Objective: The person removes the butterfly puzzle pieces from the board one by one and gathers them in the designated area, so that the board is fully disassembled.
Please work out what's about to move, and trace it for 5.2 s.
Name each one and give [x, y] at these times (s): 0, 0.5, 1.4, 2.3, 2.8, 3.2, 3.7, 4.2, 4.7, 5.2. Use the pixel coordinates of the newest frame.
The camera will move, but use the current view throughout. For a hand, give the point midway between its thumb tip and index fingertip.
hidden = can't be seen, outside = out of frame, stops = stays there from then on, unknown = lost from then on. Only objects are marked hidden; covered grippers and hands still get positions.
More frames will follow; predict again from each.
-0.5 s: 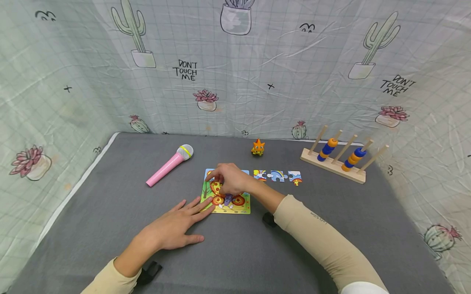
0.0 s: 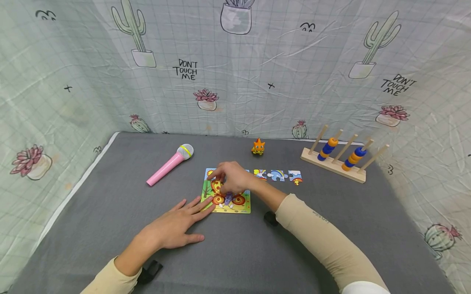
puzzle piece with yellow wing and green tree: [214, 186] [222, 186] [249, 188] [262, 191] [262, 191] [262, 191] [261, 191] [261, 195] stops
right hand: [213, 186] [223, 185] [249, 187] [261, 189] [261, 190] [262, 191] [260, 189] [242, 186] [226, 186] [225, 187]

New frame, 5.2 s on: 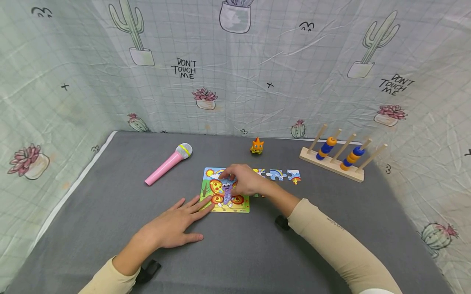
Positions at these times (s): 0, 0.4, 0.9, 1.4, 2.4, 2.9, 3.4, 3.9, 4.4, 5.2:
puzzle piece with purple butterfly face: [227, 188] [227, 188] [227, 186] [227, 184] [228, 185] [231, 186] [242, 185] [253, 186] [263, 188] [278, 191]
right hand: [224, 187] [223, 188] [223, 188] [222, 189] [224, 188] [229, 187] [238, 187] [250, 186] [260, 189] [276, 190]

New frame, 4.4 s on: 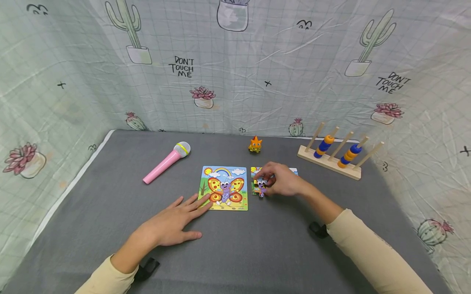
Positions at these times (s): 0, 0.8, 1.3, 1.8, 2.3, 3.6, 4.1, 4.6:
puzzle piece with purple butterfly face: [261, 186] [276, 189] [278, 190] [278, 189] [278, 189] hidden hidden hidden
right hand: [258, 187] [274, 189] [275, 190] [275, 190] [274, 189] [235, 187] stops

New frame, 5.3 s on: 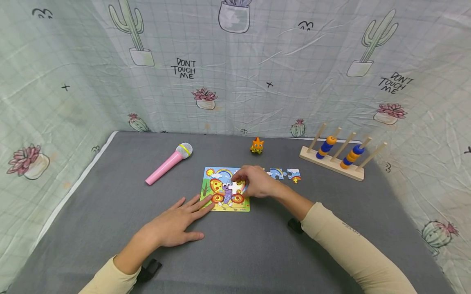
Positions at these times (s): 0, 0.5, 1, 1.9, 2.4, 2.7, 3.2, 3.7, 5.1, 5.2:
puzzle piece with yellow wing and side tab: [238, 187] [239, 185] [240, 185] [251, 183] [261, 182] [267, 183] [280, 184] [292, 185] [297, 189] [297, 189]
right hand: [236, 189] [234, 189] [235, 188] [247, 185] [258, 183] [264, 184] [276, 185] [288, 185] [294, 190] [294, 190]

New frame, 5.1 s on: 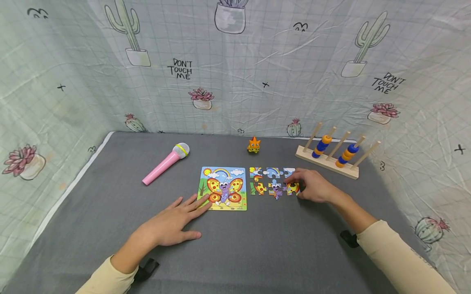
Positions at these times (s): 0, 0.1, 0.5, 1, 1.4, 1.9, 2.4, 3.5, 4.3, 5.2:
right hand: [290, 189] [290, 189] [290, 189] [290, 189] [283, 187] [262, 186] [239, 188] [209, 196] [208, 196] [206, 200]

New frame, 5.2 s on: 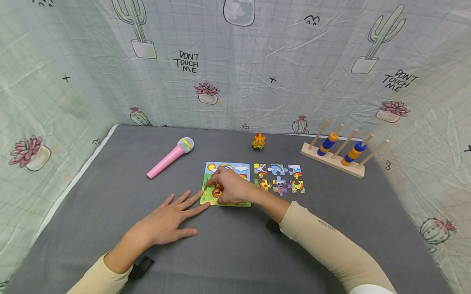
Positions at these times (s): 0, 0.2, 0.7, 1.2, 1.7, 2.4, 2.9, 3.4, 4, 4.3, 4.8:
green corner puzzle piece with orange wing: [212, 196] [212, 196] [212, 195] [220, 192] [231, 191] [247, 193] [257, 194] [263, 198] [264, 202] stops
right hand: [210, 195] [210, 196] [211, 195] [218, 193] [228, 193] [243, 194] [253, 196] [259, 199] [263, 204] stops

